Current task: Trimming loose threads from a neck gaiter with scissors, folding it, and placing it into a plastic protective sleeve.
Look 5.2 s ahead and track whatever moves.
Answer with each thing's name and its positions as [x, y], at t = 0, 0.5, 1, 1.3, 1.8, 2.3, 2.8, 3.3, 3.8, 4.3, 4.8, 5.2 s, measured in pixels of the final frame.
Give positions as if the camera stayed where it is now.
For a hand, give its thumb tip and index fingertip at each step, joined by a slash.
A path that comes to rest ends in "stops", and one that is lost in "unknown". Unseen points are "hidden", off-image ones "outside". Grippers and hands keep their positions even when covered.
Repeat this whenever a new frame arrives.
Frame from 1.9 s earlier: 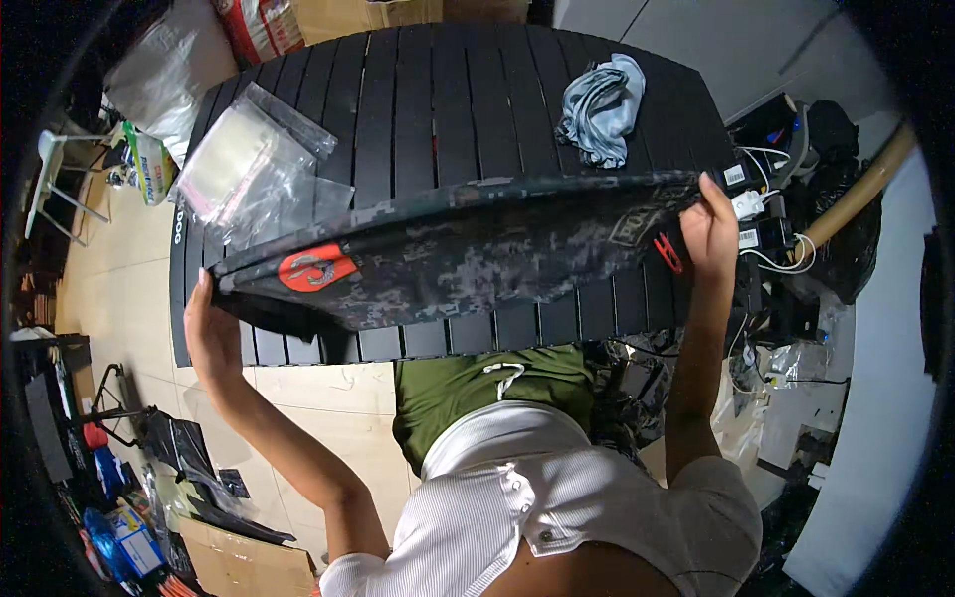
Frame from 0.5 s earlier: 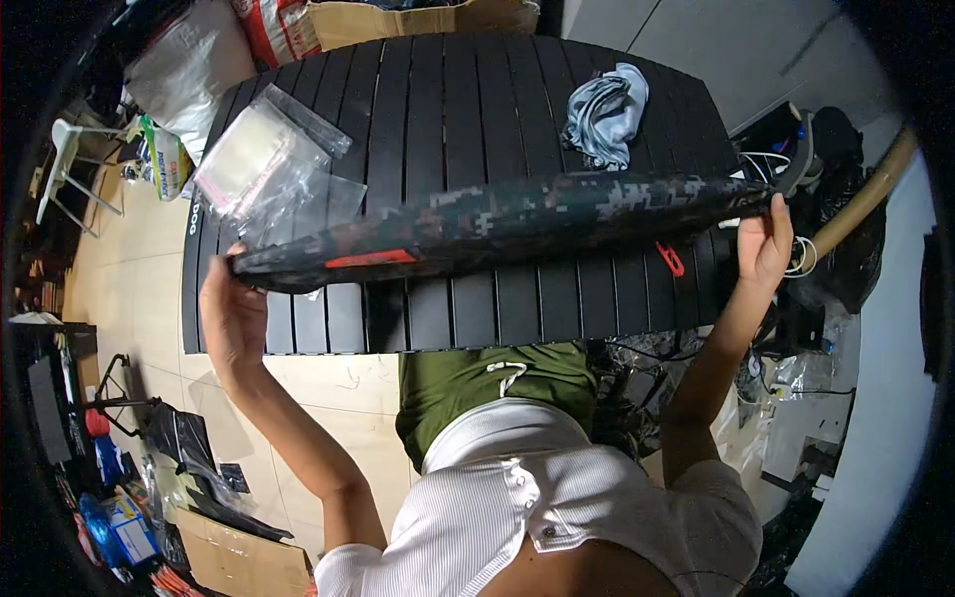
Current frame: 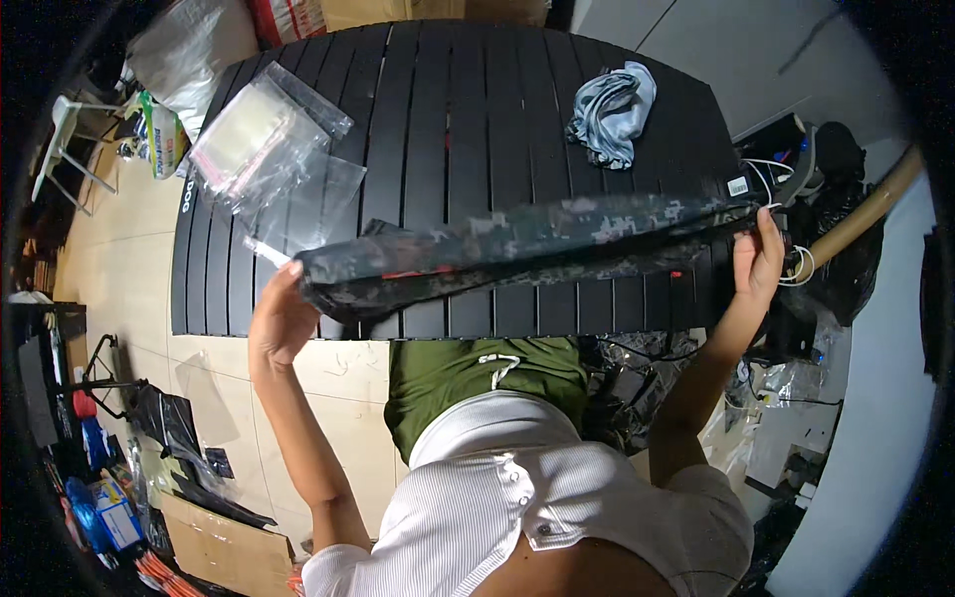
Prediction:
camouflage neck gaiter with red emblem: [522, 243] [530, 225] [501, 186] [489, 226] [476, 257] [476, 238] [479, 235] [475, 237] [482, 234] [458, 238] [528, 204] [504, 224]
left hand: [291, 264]/[311, 260] [164, 288]/[183, 250] [197, 198]/[203, 187] [208, 297]/[200, 294] [271, 316]/[252, 298] [290, 229]/[273, 215] [291, 224]/[279, 207] [362, 243]/[349, 209] [397, 241]/[391, 210] [593, 223]/[592, 223] [649, 165]/[664, 192] [326, 202]/[358, 183]
right hand: [764, 213]/[757, 207] [766, 227]/[756, 207] [734, 177]/[736, 168] [745, 247]/[745, 228] [673, 250]/[676, 243] [637, 195]/[642, 187] [636, 189]/[638, 181] [592, 220]/[599, 184] [627, 224]/[640, 224] [594, 236]/[605, 227] [605, 262]/[526, 242] [679, 222]/[653, 195]

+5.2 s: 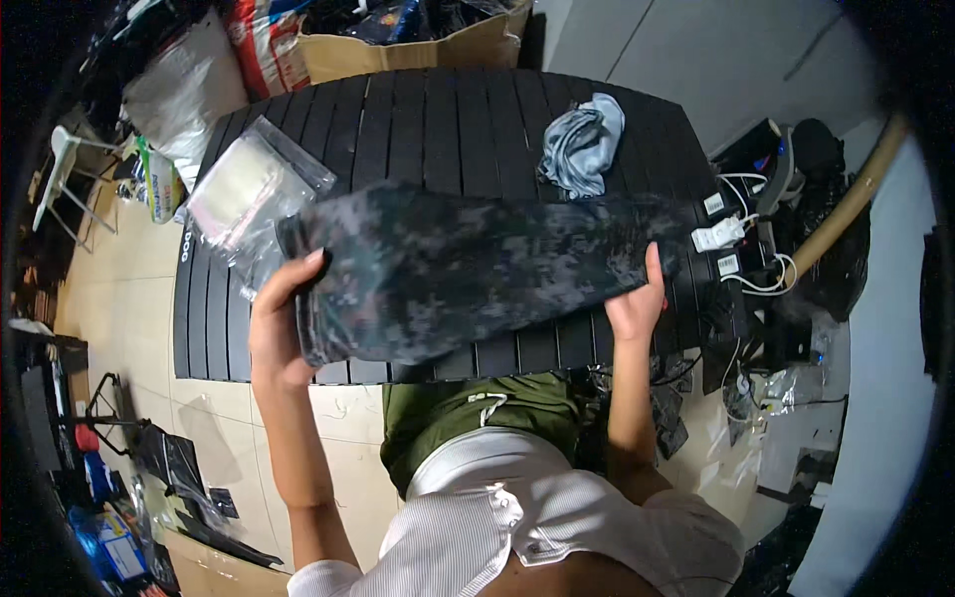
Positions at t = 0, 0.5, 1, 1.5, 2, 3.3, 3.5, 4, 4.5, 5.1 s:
camouflage neck gaiter with red emblem: [477, 269] [476, 289] [462, 293] [465, 290] [466, 289] [425, 297] [413, 303] [400, 315] stops
left hand: [312, 258]/[339, 240] [313, 321]/[323, 313] [319, 309]/[307, 301] [321, 302]/[313, 304] [322, 303]/[310, 300] [450, 274]/[451, 263] [375, 308]/[372, 294] [342, 327]/[344, 317] [330, 332]/[326, 321] [388, 314]/[362, 287]
right hand: [654, 248]/[626, 225] [634, 280]/[636, 261] [598, 240]/[598, 228] [599, 229]/[599, 210] [621, 231]/[625, 216] [532, 343]/[541, 256] [552, 340]/[548, 261] [555, 325]/[546, 272] [536, 306]/[527, 275] [451, 322]/[437, 266]

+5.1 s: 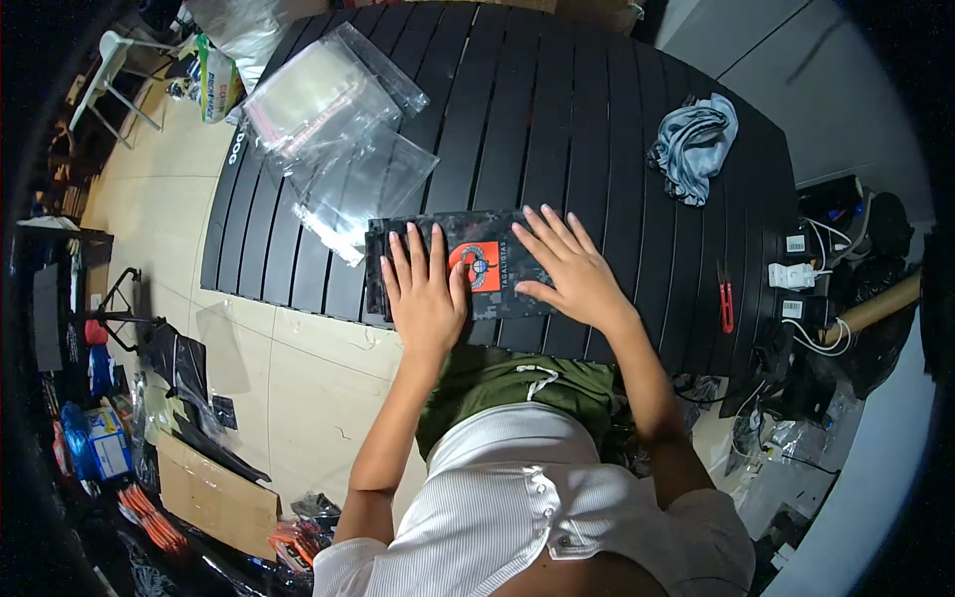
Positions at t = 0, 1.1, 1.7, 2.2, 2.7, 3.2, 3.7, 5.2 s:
camouflage neck gaiter with red emblem: [466, 266] [529, 280] [528, 274] [524, 268] [530, 272] [536, 249] [535, 256] [545, 225]
left hand: [456, 265]/[431, 230] [518, 204]/[512, 195] [545, 245]/[548, 209] [520, 374]/[550, 345] [499, 334]/[506, 311] [495, 205]/[487, 193] [495, 225]/[497, 199] [505, 238]/[496, 218]
right hand: [522, 290]/[522, 227] [562, 380]/[566, 337] [550, 374]/[555, 319] [573, 369]/[566, 336] [583, 333]/[586, 316] [567, 205]/[569, 198] [550, 230]/[545, 200] [570, 278]/[574, 255]

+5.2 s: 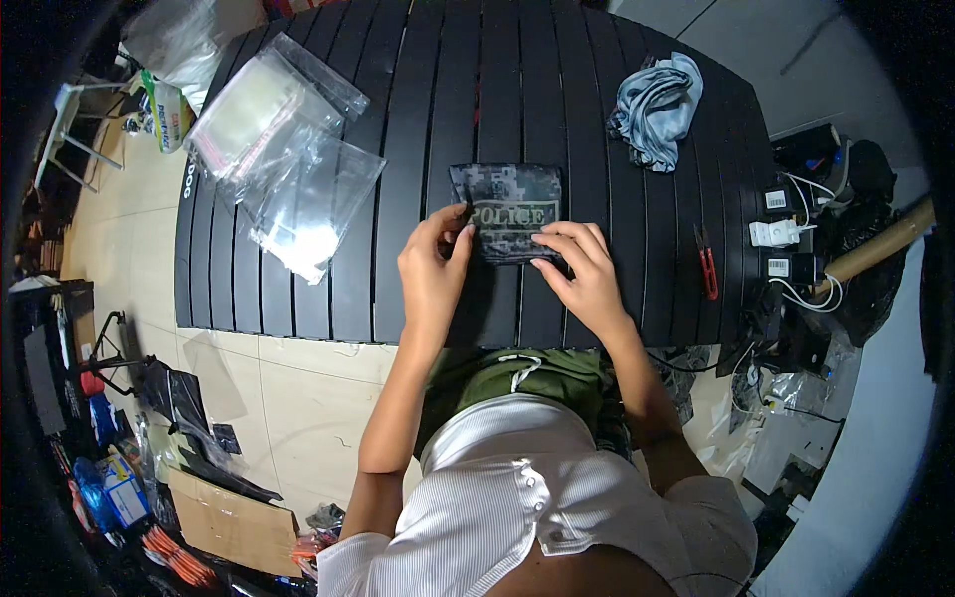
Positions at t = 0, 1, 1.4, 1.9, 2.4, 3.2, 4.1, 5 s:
camouflage neck gaiter with red emblem: [509, 212] [507, 218] [507, 220] [507, 179] [508, 180] [508, 182] [510, 210] [511, 213]
left hand: [468, 230]/[458, 211] [462, 274]/[481, 235] [466, 249]/[474, 229] [453, 108]/[444, 114] [456, 115]/[433, 112] [456, 110]/[435, 99] [475, 265]/[478, 238] [487, 249]/[482, 194]
right hand: [541, 264]/[543, 240] [538, 269]/[531, 237] [551, 246]/[542, 228] [534, 80]/[531, 83] [535, 114]/[542, 100] [520, 117]/[527, 92] [576, 242]/[559, 225] [540, 244]/[545, 194]

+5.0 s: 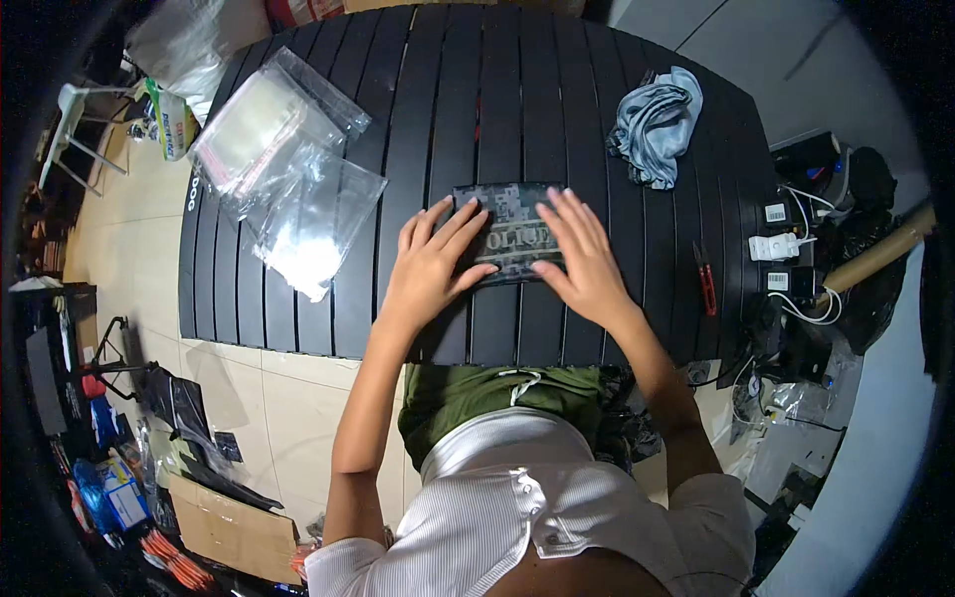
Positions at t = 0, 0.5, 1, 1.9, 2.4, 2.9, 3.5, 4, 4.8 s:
camouflage neck gaiter with red emblem: [510, 233] [506, 230] [511, 229] [533, 237] [547, 246] [547, 246] [547, 246] [546, 246] [559, 241]
clear plastic sleeve: [318, 222] [318, 222] [318, 222] [357, 235] [362, 235] [360, 245] [358, 252] [351, 273] [310, 287]
clear plastic sleeve: hidden hidden hidden [310, 224] [321, 220] [322, 228] [324, 229] [318, 244] [304, 277]
left hand: [486, 268]/[481, 214] [527, 289]/[536, 256] [521, 292]/[546, 274] [339, 287]/[324, 269] [324, 270]/[299, 266] [319, 275]/[291, 264] [314, 282]/[294, 279] [316, 315]/[266, 318] [271, 353]/[243, 333]
right hand: [539, 263]/[544, 213] [545, 285]/[557, 221] [556, 283]/[557, 230] [569, 281]/[568, 267] [565, 270]/[557, 270] [568, 268]/[559, 270] [569, 269]/[559, 271] [563, 272]/[553, 273] [515, 299]/[509, 296]

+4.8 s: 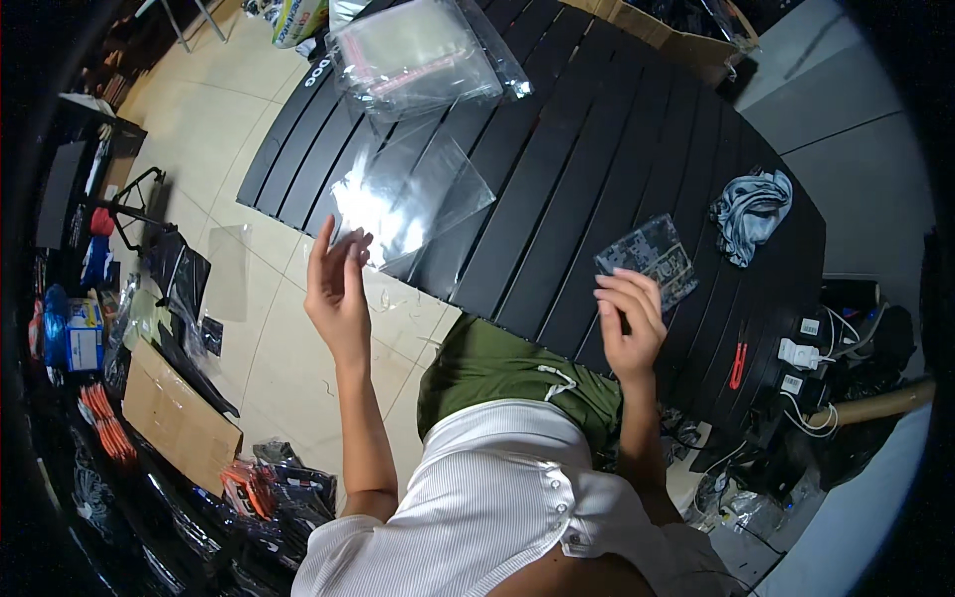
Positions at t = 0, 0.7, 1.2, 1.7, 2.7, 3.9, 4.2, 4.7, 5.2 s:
clear plastic sleeve: [418, 206] [559, 199] [603, 190] [574, 204] [589, 219] [640, 179] [646, 180] [655, 200] [635, 202]
left hand: [351, 249]/[330, 216] [491, 207]/[483, 153] [567, 247]/[598, 218] [577, 316]/[600, 317] [535, 247]/[565, 215] [616, 220]/[645, 196] [617, 199]/[643, 177] [616, 232]/[656, 208] [608, 259]/[647, 234]
right hand: [607, 298]/[603, 294] [540, 270]/[541, 239] [564, 264]/[560, 234] [544, 284]/[542, 234] [569, 297]/[579, 259] [669, 271]/[673, 262] [668, 285]/[661, 267] [684, 274]/[663, 261] [684, 261]/[668, 244]

